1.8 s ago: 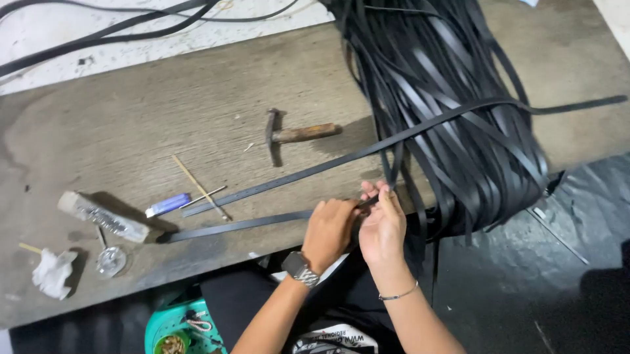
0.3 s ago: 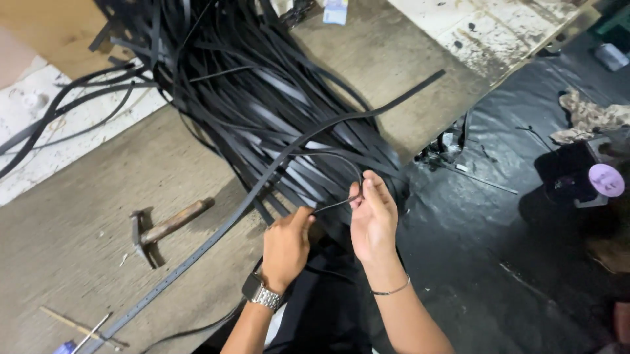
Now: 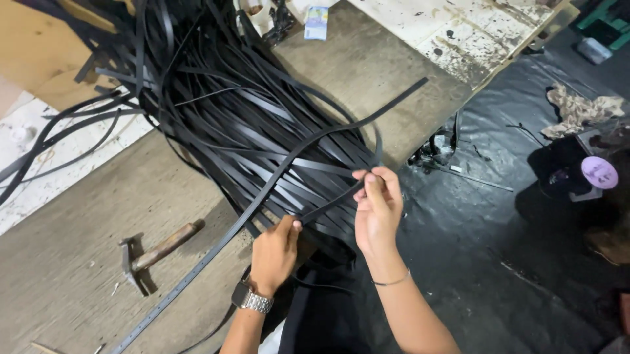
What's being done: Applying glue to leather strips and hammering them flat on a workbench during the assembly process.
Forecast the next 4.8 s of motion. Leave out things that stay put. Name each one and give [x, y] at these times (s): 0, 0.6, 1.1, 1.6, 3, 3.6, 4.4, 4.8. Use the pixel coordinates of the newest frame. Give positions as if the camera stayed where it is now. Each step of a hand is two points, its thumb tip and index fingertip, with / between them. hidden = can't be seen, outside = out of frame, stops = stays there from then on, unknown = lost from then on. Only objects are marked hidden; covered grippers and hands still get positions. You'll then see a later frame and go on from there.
plain black leather strip: [264, 254] [280, 221] [285, 241] [256, 244] [239, 256] [246, 252] stops
black leather strip with punched holes: [266, 192] [266, 192] [266, 192] [266, 192] [271, 216] [273, 225] stops
left hand: [298, 226]/[296, 236] [276, 232]/[269, 225] [209, 310]/[202, 293] outside/[148, 348] outside outside [166, 341]/[160, 334] [167, 342]/[158, 336]
right hand: [369, 176]/[373, 170] [381, 147]/[385, 131] [263, 284]/[254, 262] [264, 260]/[263, 239] [195, 299]/[197, 291] [207, 304]/[202, 304] [200, 302]/[197, 304] [206, 300]/[203, 300]

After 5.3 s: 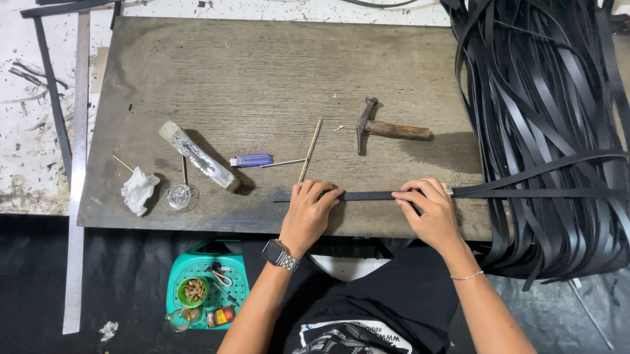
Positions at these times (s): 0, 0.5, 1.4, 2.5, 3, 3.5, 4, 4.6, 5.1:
plain black leather strip: [477, 195] [477, 194] [483, 194] [468, 196] stops
black leather strip with punched holes: [477, 188] [477, 188] [484, 187] [468, 191] stops
thin wooden stick with gray tip: [310, 153] [310, 153] [310, 153] [310, 153] [310, 153] [310, 153] [310, 153] [289, 172] [305, 173]
left hand: [338, 201]/[340, 192] [338, 200]/[340, 192] [317, 197]/[320, 192] [314, 200]/[315, 192] [306, 199]/[309, 193] stops
right hand: [397, 198]/[394, 196] [398, 197]/[394, 196] [416, 197]/[408, 195] [416, 197]/[408, 195] [415, 197]/[408, 196] [414, 197]/[408, 196] [412, 196]/[406, 195] [318, 160]/[321, 159] [331, 177]/[335, 177]

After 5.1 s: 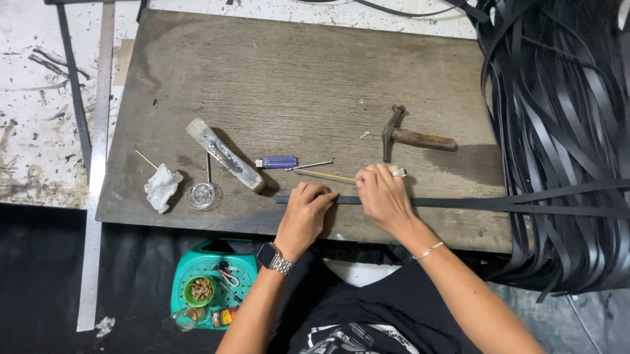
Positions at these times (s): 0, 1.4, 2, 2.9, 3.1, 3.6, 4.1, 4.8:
plain black leather strip: [497, 206] [489, 204] [485, 202] [488, 202] [487, 202] [492, 201] stops
black leather strip with punched holes: [497, 202] [489, 199] [485, 197] [487, 197] [487, 197] [492, 196] stops
thin wooden stick with gray tip: [340, 178] [368, 158] [348, 186] [360, 188] [384, 171] [378, 185] [395, 177] [418, 172]
left hand: [330, 203]/[335, 196] [318, 200]/[320, 195] stops
right hand: [357, 182]/[361, 182] [346, 181]/[344, 184] [334, 193]/[334, 198] [343, 191]/[346, 198] [361, 184]/[357, 192] [358, 192]/[357, 196] [375, 190]/[370, 194] [394, 185]/[389, 189]

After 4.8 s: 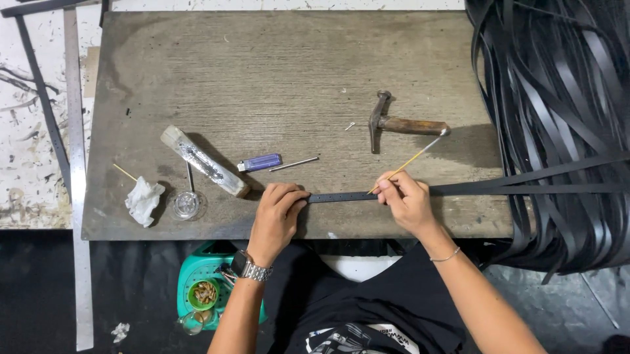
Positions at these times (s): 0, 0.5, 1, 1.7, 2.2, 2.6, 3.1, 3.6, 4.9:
plain black leather strip: [487, 191] [487, 191] [490, 190] [493, 189] [491, 188] [497, 190] stops
black leather strip with punched holes: [487, 184] [488, 183] [492, 183] [495, 182] [494, 182] [502, 184] [503, 183] [511, 184] [503, 185]
thin wooden stick with gray tip: [408, 162] [390, 181] [415, 165] [433, 164] [416, 178] [447, 165] [426, 180] [459, 210] [432, 215]
left hand: [303, 199]/[308, 193] [304, 199]/[308, 194] [306, 200]/[308, 194] [306, 199]/[310, 193] [306, 197]/[310, 192] [308, 198]/[312, 193] [310, 199]/[312, 193] [311, 200]/[313, 194] [390, 203]/[392, 191]
right hand: [381, 179]/[377, 183] [368, 188]/[369, 191] [390, 181]/[385, 186] [405, 180]/[401, 184] [394, 187]/[392, 187] [417, 180]/[411, 184] [405, 188]/[403, 188] [446, 185]/[439, 183] [432, 196]/[426, 198]

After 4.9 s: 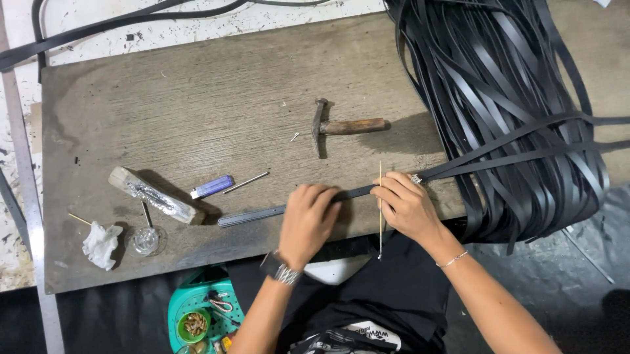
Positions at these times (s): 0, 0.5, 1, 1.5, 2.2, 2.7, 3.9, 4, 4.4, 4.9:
plain black leather strip: [436, 175] [439, 174] [435, 173] [433, 173] [435, 174] [437, 171] [422, 181] [421, 180] [424, 166] [379, 91]
black leather strip with punched holes: [436, 169] [439, 168] [435, 168] [433, 169] [435, 168] [437, 165] [423, 167] stops
thin wooden stick with gray tip: [381, 208] [410, 198] [393, 166] [405, 158] [406, 168] [432, 167] [286, 160] stops
left hand: [339, 204]/[338, 192] [357, 194]/[355, 189] [355, 195]/[355, 188] [355, 194]/[354, 188] [356, 194]/[355, 187] [353, 191]/[355, 185] [274, 217]/[271, 206] [274, 217]/[271, 206] [287, 222]/[285, 220] [309, 210]/[311, 210]
right hand: [378, 190]/[372, 193] [390, 177]/[381, 172] [368, 177]/[364, 186] [373, 174]/[376, 190] [379, 176]/[374, 185] [403, 166]/[391, 174] [301, 166]/[308, 162] [309, 159]/[311, 153] [364, 210]/[355, 219] [302, 138]/[304, 134]

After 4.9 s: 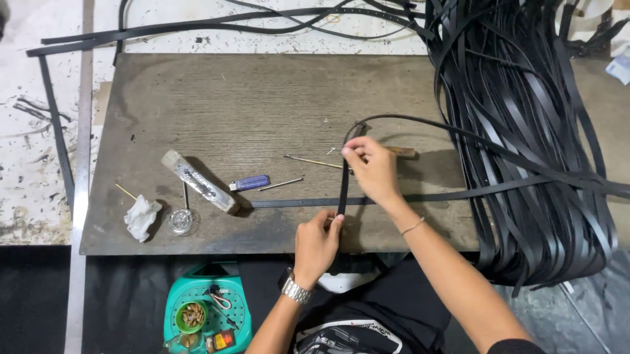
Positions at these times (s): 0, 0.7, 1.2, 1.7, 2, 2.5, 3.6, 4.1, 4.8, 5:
plain black leather strip: [423, 121] [412, 119] [411, 119] [412, 121] [413, 122] [413, 123] [411, 123] stops
black leather strip with punched holes: [453, 196] [453, 196] [453, 196] [453, 196] [448, 194] [447, 195] [443, 174] stops
thin wooden stick with gray tip: [325, 164] [285, 174] [287, 179] stops
left hand: [340, 216]/[340, 217] [336, 213]/[337, 216] [333, 204]/[340, 213] [321, 208]/[320, 203] [316, 199]/[316, 196] [318, 195]/[314, 192] [317, 197]/[313, 190] [326, 211]/[325, 209] [286, 185]/[282, 182] [286, 184]/[281, 181]
right hand: [345, 151]/[347, 147] [298, 176]/[303, 175] [338, 196]/[335, 174] [339, 220]/[334, 190] [338, 220]/[336, 190] [343, 217]/[345, 195] [338, 226]/[333, 196] [336, 230]/[334, 193] stops

